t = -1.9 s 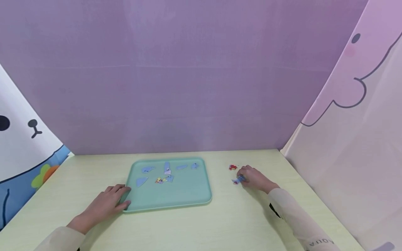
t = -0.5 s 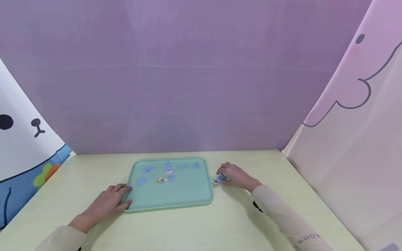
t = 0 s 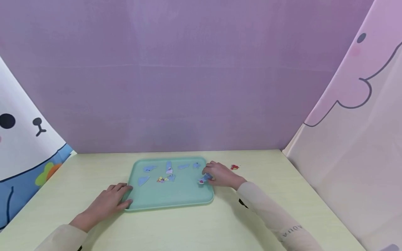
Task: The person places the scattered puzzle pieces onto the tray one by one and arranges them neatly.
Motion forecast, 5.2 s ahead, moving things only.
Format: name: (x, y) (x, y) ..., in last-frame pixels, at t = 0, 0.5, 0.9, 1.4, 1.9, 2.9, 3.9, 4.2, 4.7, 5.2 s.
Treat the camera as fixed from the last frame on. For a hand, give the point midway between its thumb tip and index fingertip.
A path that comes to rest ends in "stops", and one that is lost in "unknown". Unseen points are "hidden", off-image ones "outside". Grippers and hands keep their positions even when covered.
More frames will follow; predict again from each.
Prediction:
blue puzzle piece with red spot: (205, 179) (190, 181) (186, 179) stops
right hand: (204, 179) (190, 180) (186, 177) (184, 177) (183, 177) (192, 174) (221, 169) (229, 168) (233, 170) (233, 171)

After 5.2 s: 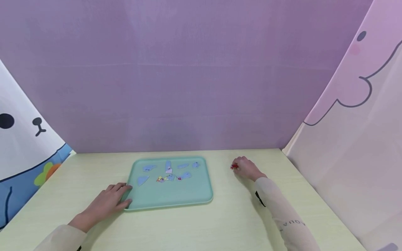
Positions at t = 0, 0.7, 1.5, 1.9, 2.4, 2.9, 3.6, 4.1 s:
red puzzle piece: (234, 167) (234, 167) (234, 167) (234, 167) (229, 169) (221, 171) (206, 173) (201, 174)
right hand: (232, 170) (232, 169) (232, 168) (232, 169) (227, 170) (218, 171) (204, 174) (197, 175)

